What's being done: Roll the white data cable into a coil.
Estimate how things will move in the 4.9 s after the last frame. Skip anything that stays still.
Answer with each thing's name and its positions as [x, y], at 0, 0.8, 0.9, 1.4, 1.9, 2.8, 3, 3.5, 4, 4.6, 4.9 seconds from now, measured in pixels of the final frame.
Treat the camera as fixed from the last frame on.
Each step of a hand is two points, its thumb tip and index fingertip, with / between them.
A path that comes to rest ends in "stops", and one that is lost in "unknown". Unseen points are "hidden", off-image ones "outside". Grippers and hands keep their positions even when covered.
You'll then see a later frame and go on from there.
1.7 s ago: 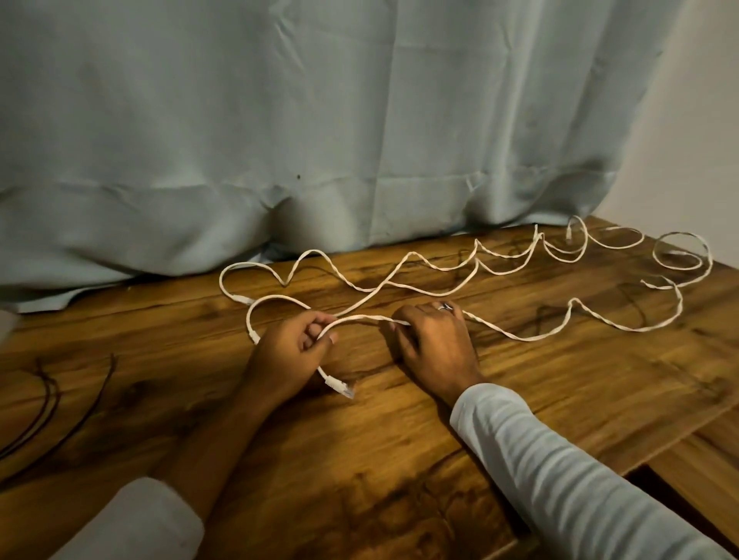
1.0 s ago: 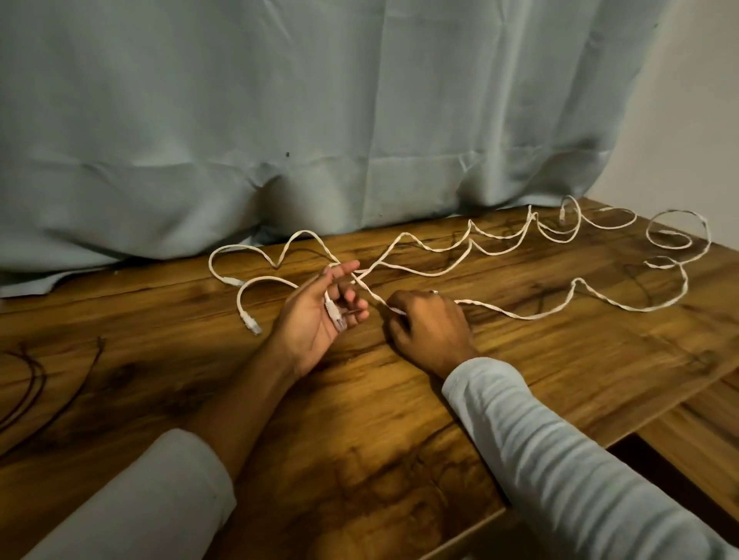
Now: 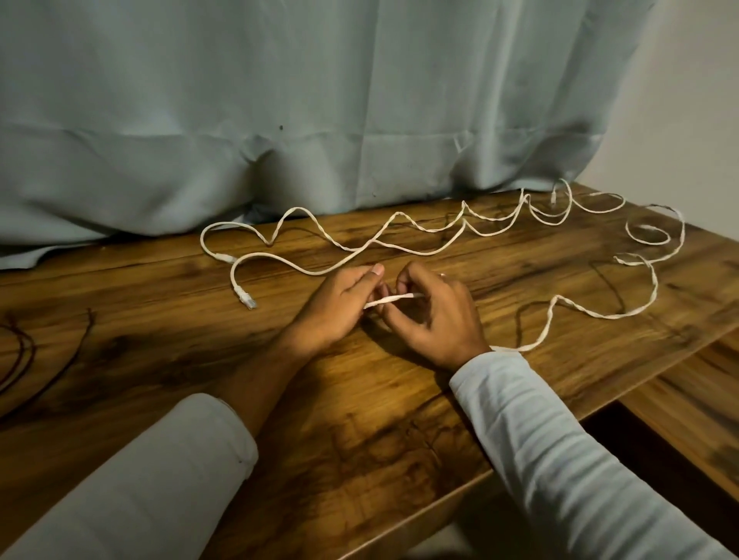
white data cable: [557, 298] [512, 276] [502, 277] [511, 313] [503, 268] [447, 272] [449, 282] [479, 307] [385, 283] [345, 286] [370, 289]
left hand: [382, 262]/[389, 296] [360, 250]/[364, 262] [348, 237]/[355, 249] [379, 260]/[376, 291] [381, 260]/[380, 287] [361, 238]/[371, 256] [373, 256]/[379, 279] [370, 258]/[376, 288] [382, 264]/[388, 286] [351, 237]/[364, 254] [374, 262]/[379, 292]
right hand: [383, 301]/[400, 296] [387, 288]/[392, 289] [372, 292]/[386, 298] [369, 308]/[378, 296] [396, 274]/[387, 255] [365, 310]/[367, 301] [366, 315]/[366, 308] [377, 280]/[378, 273] [396, 278]/[392, 253] [367, 319]/[373, 313] [374, 288]/[382, 282]

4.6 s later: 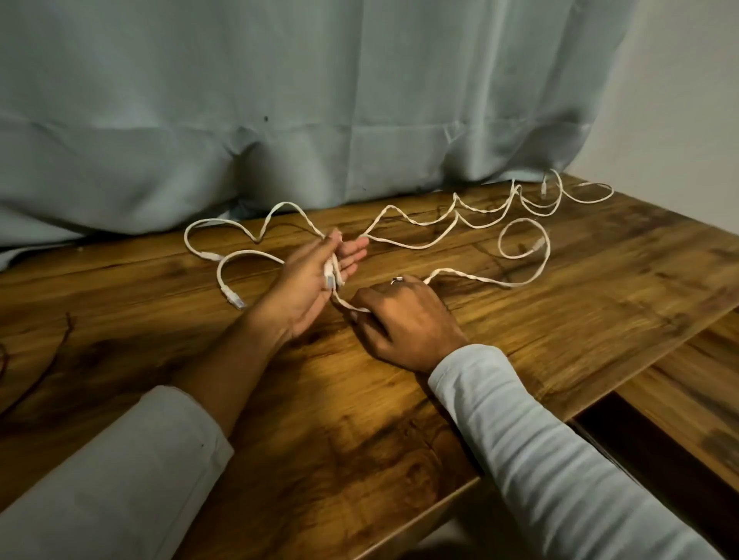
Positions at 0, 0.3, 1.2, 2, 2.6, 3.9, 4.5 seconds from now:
white data cable: [337, 283] [363, 286] [339, 270] [357, 286] [341, 256] [363, 274] [365, 277]
left hand: [342, 232]/[356, 250] [367, 258]/[373, 288] [326, 224]/[337, 238] [366, 254]/[378, 291] [324, 224]/[333, 235] [364, 254]/[371, 285] [352, 233]/[345, 269]
right hand: [361, 316]/[366, 310] [368, 284]/[375, 278] [365, 302]/[374, 300] [388, 268]/[381, 251] [369, 280]/[374, 280] [396, 265]/[380, 242] [383, 270]/[366, 249]

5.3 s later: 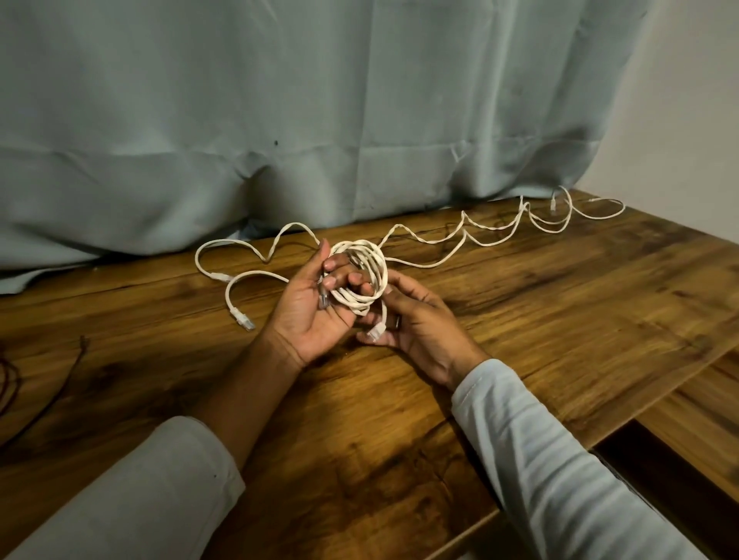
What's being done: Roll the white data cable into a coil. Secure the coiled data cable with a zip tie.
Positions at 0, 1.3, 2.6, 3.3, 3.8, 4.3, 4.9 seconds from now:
white data cable: [356, 277] [369, 295] [368, 301] [372, 308] [358, 313] [145, 295] outside
black zip tie: [52, 400] [52, 400] [52, 400] [52, 400] [52, 400] [52, 400] [127, 384]
left hand: [328, 241]/[334, 269] [361, 278]/[375, 288] [361, 260]/[363, 296] [372, 270]/[370, 307] [357, 276]/[352, 309] [106, 262]/[119, 296] outside
right hand: [374, 290]/[360, 277] [382, 287]/[384, 293] [376, 290]/[388, 289] [390, 333]/[397, 298] [369, 300]/[382, 306] [208, 323]/[221, 318] [44, 401]/[45, 377]

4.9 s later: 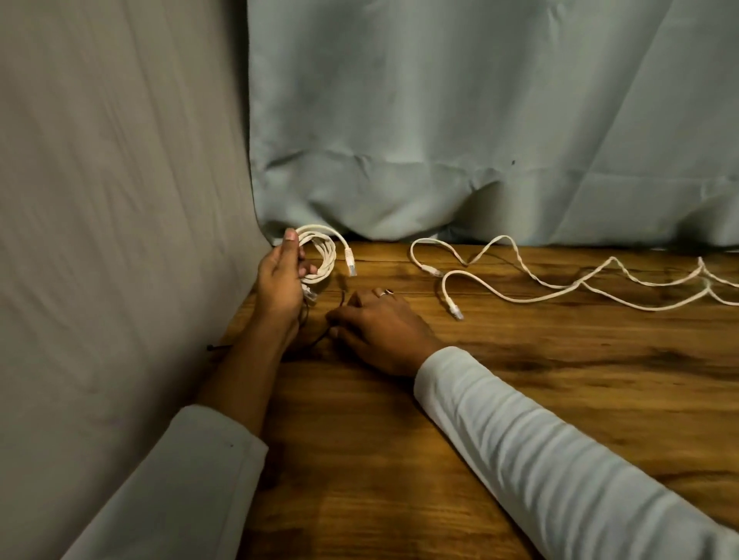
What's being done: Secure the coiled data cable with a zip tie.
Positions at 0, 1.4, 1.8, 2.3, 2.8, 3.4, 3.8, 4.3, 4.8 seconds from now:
white data cable: [316, 254] [457, 284] [524, 281] [558, 291] [593, 295] stops
black zip tie: [323, 335] [468, 337] [547, 366] [572, 391] [544, 382] [551, 380] [550, 379] [552, 376] [549, 359]
left hand: [292, 231]/[306, 256] [438, 256]/[446, 285] [503, 251]/[510, 279] [545, 262]/[551, 289] [577, 267]/[579, 303] [583, 279]/[592, 291] [573, 267]/[585, 284] [572, 270]/[585, 280] [576, 279]/[593, 284]
right hand: [335, 326]/[329, 310] [507, 343]/[512, 342] [567, 326]/[562, 330] [595, 315]/[589, 313] [586, 321]/[578, 325] [601, 302]/[595, 305] [591, 301]/[582, 305] stops

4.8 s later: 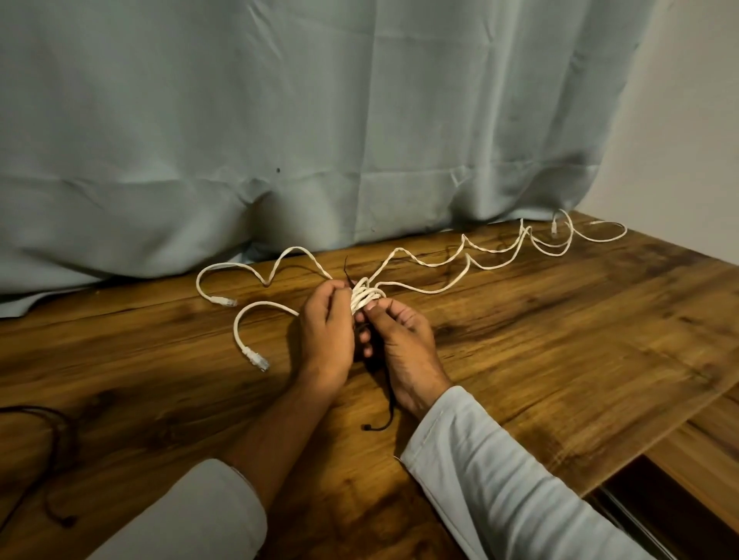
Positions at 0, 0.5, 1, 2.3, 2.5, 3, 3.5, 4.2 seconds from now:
white data cable: [365, 297] [345, 305] [344, 308] [344, 296] [357, 309] [357, 315] [364, 319] [374, 326]
black zip tie: [380, 352] [363, 312] [378, 296] [381, 335] [394, 347] [394, 351] [396, 357] [404, 363]
left hand: [343, 284]/[360, 286] [326, 279]/[335, 291] [327, 283]/[333, 293] [347, 285]/[341, 286] [366, 298]/[361, 301] [365, 304]/[362, 309] [376, 309]/[371, 313] [387, 317]/[380, 316]
right hand: [365, 304]/[353, 310] [367, 309]/[366, 309] [409, 283]/[402, 272] [417, 283]/[410, 277] [411, 291]/[405, 280] [404, 300]/[404, 288] [406, 299]/[410, 292] [407, 298]/[412, 291]

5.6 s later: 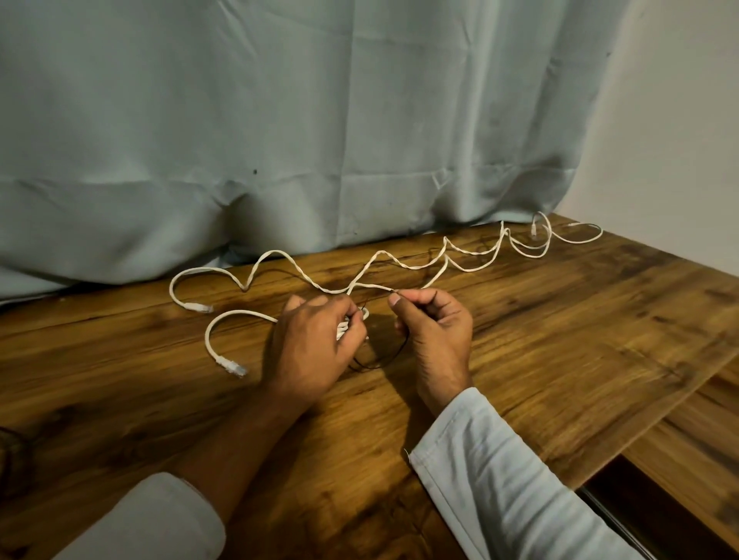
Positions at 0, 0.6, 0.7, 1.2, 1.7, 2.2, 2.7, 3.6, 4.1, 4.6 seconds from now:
right hand: [391, 299]/[396, 294] [383, 304]/[389, 298] [383, 306]/[389, 298] [378, 310]/[382, 295] [381, 305]/[382, 295] [387, 304]/[391, 289] [385, 304]/[386, 293] [387, 301]/[387, 287] [379, 303]/[380, 290] [374, 309]/[374, 297]

